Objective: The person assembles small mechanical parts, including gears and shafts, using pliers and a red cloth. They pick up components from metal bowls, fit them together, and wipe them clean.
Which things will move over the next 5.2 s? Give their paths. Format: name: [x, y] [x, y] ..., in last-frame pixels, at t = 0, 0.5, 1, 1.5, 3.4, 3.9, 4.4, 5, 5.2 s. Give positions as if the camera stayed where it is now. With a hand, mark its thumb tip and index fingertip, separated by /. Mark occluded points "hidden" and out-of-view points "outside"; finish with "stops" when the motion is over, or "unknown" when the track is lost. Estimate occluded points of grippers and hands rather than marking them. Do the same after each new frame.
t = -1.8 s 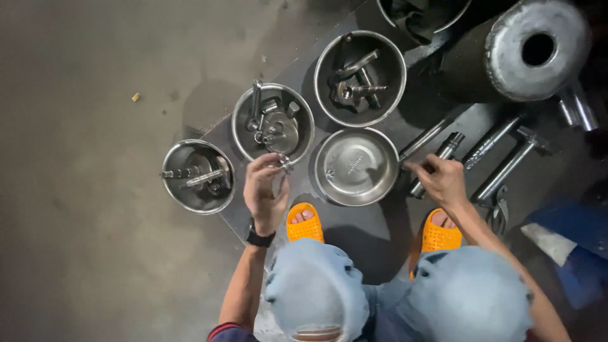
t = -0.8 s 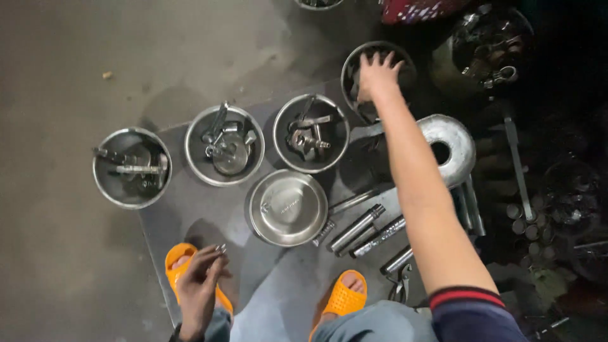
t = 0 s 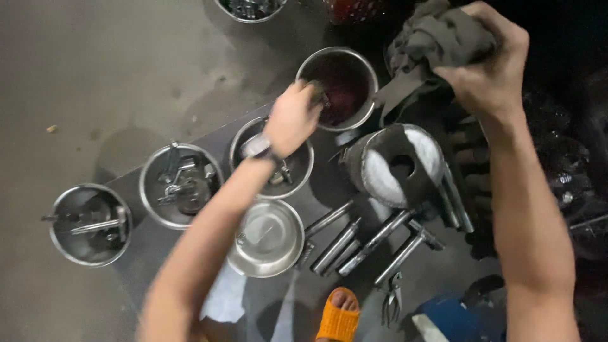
small metal needle bearing cage: [320, 97] [244, 18] [76, 104] [254, 176] [344, 237] [348, 251] [354, 251] stops
red cloth: [344, 93] [326, 30] [228, 235] [334, 209] [387, 233] [354, 241] [356, 251] [362, 246] [362, 250]
dark gray rag: [439, 48] [409, 44] [363, 161] stops
left hand: [310, 115]/[320, 101] [276, 25]/[274, 28] [142, 117]/[138, 114] [300, 183]/[301, 173] [345, 248]/[345, 246] [341, 254]/[349, 260] [342, 254]/[348, 256] [350, 256]/[353, 253] [348, 255]/[352, 255]
right hand: [427, 58]/[446, 35] [396, 54]/[410, 25] [320, 179]/[299, 144] [303, 236]/[314, 214] [373, 249]/[381, 236] [353, 240]/[351, 243] [345, 256]/[350, 247] [359, 255]/[360, 263] [351, 261]/[353, 262]

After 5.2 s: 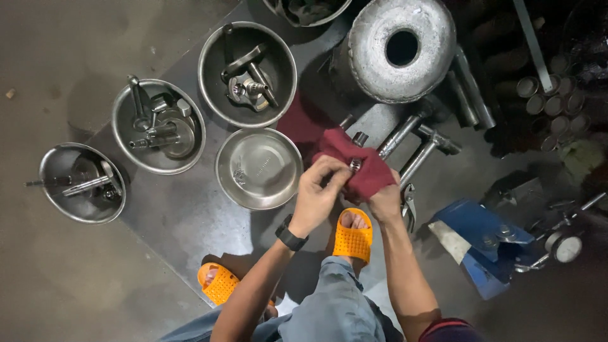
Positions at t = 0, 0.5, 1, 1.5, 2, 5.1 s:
red cloth: [361, 164] [361, 168] [378, 170] [354, 176] [361, 171] [388, 144]
left hand: [344, 171]/[349, 169] [345, 175]/[348, 178] [348, 176]/[350, 178] [347, 182]/[346, 186] [353, 185]/[354, 185] [357, 184]/[365, 175]
right hand: [353, 179]/[355, 179] [347, 181]/[352, 166] [375, 179]/[381, 176] [349, 188]/[356, 180] [348, 186]/[372, 169] [372, 136]/[373, 140]

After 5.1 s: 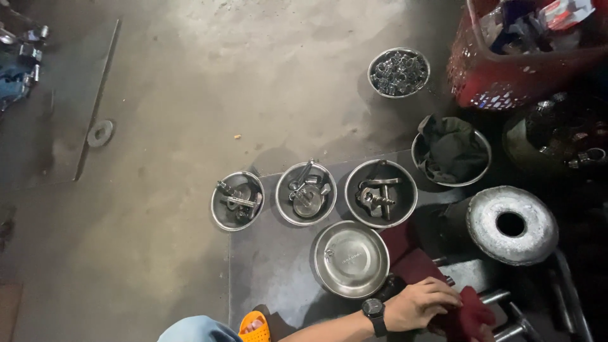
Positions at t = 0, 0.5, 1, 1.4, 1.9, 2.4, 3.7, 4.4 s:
small metal needle bearing cage: hidden [449, 301] [450, 300] [459, 311] [468, 311] [464, 299] [407, 222] [249, 282]
red cloth: [467, 315] [465, 315] [462, 315] [471, 325] [465, 320] [462, 304] [481, 231] [429, 165]
left hand: [446, 310]/[458, 304] [449, 306]/[455, 299] [447, 294]/[445, 305] [454, 315]/[464, 304] [460, 315]/[473, 305] [446, 307]/[467, 290] [405, 228]/[405, 227] [249, 286]/[254, 284]

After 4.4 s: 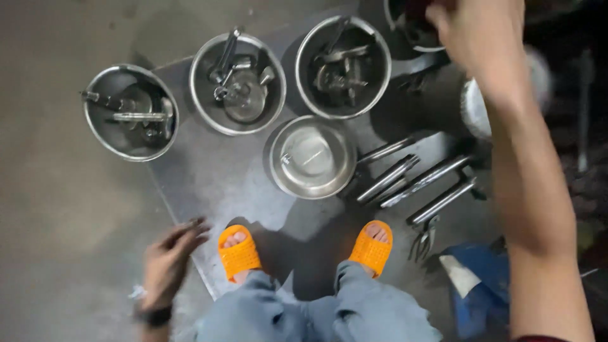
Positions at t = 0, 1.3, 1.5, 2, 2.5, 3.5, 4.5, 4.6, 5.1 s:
small metal needle bearing cage: [199, 225] [281, 167] [279, 167] [269, 163] [278, 168] [277, 162] [266, 159] [269, 160] [279, 163]
left hand: [201, 231]/[207, 224] [279, 175]/[280, 168] [278, 174]/[279, 167] [269, 170]/[272, 163] [276, 172]/[278, 166] [278, 170]/[278, 163] [270, 166]/[270, 158] [274, 167]/[273, 159] [281, 173]/[281, 165]
right hand: [430, 19]/[431, 16] [280, 172]/[285, 163] [284, 164]/[294, 155] [294, 165]/[291, 160] [277, 172]/[282, 160] [286, 163]/[293, 168] [294, 157]/[299, 149] [300, 152]/[303, 146] [278, 169]/[283, 158]

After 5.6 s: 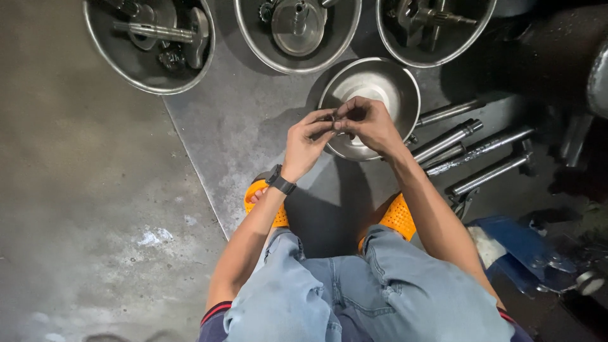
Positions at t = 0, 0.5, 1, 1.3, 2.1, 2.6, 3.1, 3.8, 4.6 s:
small metal needle bearing cage: [335, 120] [323, 112] [331, 117] [341, 118] [352, 113] [344, 114] stops
metal pliers: [462, 204] [462, 204] [462, 204] [462, 204] [495, 206] [369, 125] [367, 123] [364, 124] [355, 195]
left hand: [334, 130]/[338, 121] [328, 119]/[326, 113] [337, 126]/[334, 118] [344, 130]/[343, 122] [352, 114]/[352, 116] [342, 112]/[342, 116] [337, 113]/[339, 118] [339, 110]/[338, 122] [348, 123]/[347, 116]
right hand: [331, 125]/[338, 113] [332, 126]/[335, 115] [339, 121]/[347, 133] [343, 121]/[357, 136] [475, 196]/[470, 198] [369, 129]/[374, 126] [366, 134]/[373, 132] [368, 132]/[370, 126] [364, 186]/[362, 176]

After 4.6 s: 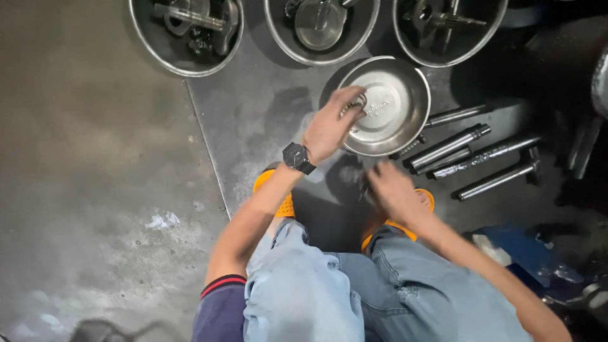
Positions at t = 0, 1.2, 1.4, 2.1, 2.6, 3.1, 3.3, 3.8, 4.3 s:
small metal needle bearing cage: [359, 100] [335, 102] [336, 103] [350, 101] [326, 96] [342, 100] [347, 104] [336, 99] [339, 100]
metal pliers: [364, 186] [347, 193] stops
left hand: [362, 111]/[362, 104] [336, 108]/[337, 100] [334, 109]/[337, 101] [347, 113]/[349, 104] [326, 104]/[327, 96] [343, 109]/[342, 99] [348, 112]/[348, 103] [338, 108]/[337, 99] [338, 108]/[339, 98]
right hand: [372, 181]/[371, 171] [352, 118]/[353, 114] [349, 126]/[350, 118] [347, 111]/[354, 99] [345, 118]/[347, 104] [354, 105]/[355, 99] [346, 110]/[352, 100] [352, 118]/[355, 106] [351, 104]/[351, 97]

